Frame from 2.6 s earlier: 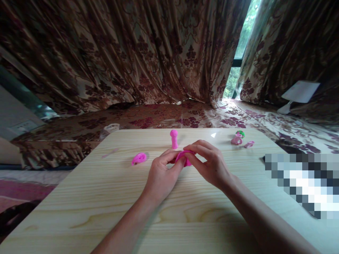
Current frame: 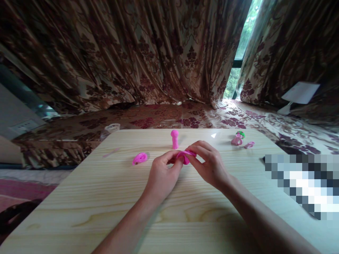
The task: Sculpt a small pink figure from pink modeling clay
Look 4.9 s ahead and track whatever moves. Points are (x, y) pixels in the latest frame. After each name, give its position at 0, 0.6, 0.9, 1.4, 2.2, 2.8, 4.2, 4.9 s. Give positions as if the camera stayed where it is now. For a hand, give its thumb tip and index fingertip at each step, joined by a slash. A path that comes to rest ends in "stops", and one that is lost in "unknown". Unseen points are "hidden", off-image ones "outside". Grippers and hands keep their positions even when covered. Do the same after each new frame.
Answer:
left hand: (185, 157)/(188, 153) (184, 156)/(184, 154) (185, 157)/(186, 155) (183, 157)/(186, 154) (184, 157)/(188, 156) (181, 154)/(181, 150) (185, 158)/(187, 149) (180, 157)/(185, 157)

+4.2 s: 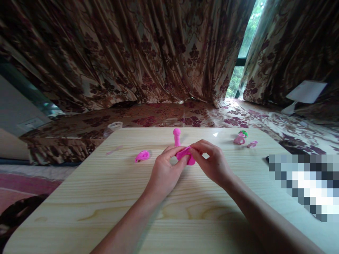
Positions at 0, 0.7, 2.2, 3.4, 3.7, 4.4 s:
left hand: (188, 156)/(190, 147) (182, 154)/(187, 155) (187, 155)/(189, 153) (187, 154)/(188, 148) (186, 155)/(190, 149) (188, 156)/(193, 153)

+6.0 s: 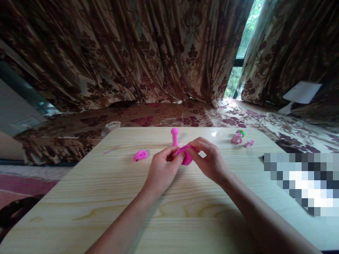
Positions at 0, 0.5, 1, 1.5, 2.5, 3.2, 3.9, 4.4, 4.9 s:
flattened piece of pink clay: (185, 154) (184, 152) (185, 157) (183, 155) (185, 156) (180, 144) (176, 129) (175, 128) (174, 130)
left hand: (184, 153)/(186, 148) (183, 153)/(185, 146) (185, 156)/(188, 156) (186, 155)/(188, 151) (183, 153)/(186, 146) (174, 148)/(173, 145) (170, 133)/(171, 131) (166, 132)/(169, 129) (165, 137)/(168, 132)
right hand: (190, 150)/(186, 148) (191, 149)/(187, 150) (190, 151)/(183, 151) (190, 149)/(187, 150) (191, 150)/(186, 150) (189, 149)/(191, 138) (181, 126)/(181, 124) (181, 125)/(179, 123) (181, 129)/(178, 127)

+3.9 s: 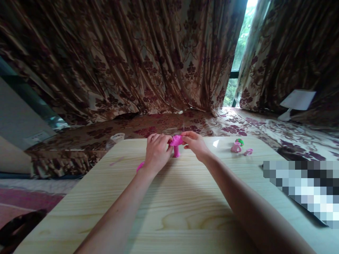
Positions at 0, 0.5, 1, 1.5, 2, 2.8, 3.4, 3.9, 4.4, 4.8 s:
flattened piece of pink clay: (177, 140) (176, 139) (175, 142) (175, 142) (175, 142) (176, 139) (178, 137) (188, 132) (191, 153) (190, 158)
left hand: (171, 144)/(173, 143) (168, 144)/(170, 141) (167, 148)/(169, 143) (166, 143)/(164, 138) (167, 142)/(167, 137) (169, 142)/(172, 139) (181, 144)/(169, 131) (179, 143)/(173, 134) (173, 143)/(174, 137) (189, 159)/(191, 159)
right hand: (182, 138)/(182, 136) (182, 136)/(180, 135) (182, 140)/(179, 138) (182, 137)/(182, 138) (182, 137)/(181, 136) (180, 142)/(177, 137) (183, 135)/(180, 135) (193, 132)/(190, 131) (195, 152)/(192, 151) (194, 155)/(193, 153)

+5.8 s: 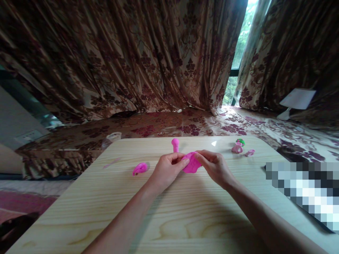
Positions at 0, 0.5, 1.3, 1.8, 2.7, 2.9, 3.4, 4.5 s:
flattened piece of pink clay: (191, 162) (189, 162) (187, 160) (189, 158) (186, 163) (186, 161) (183, 164) (155, 164)
left hand: (189, 159)/(191, 156) (189, 160)/(190, 161) (186, 158)/(189, 160) (189, 160)/(191, 165) (189, 158)/(192, 166) (194, 162)/(195, 164) (187, 157)/(189, 165) (162, 166)/(164, 161)
right hand: (196, 155)/(190, 155) (194, 159)/(190, 160) (191, 167)/(187, 160) (195, 161)/(190, 153) (193, 162)/(190, 162) (194, 162)/(188, 159) (195, 162)/(188, 159) (194, 168)/(187, 161)

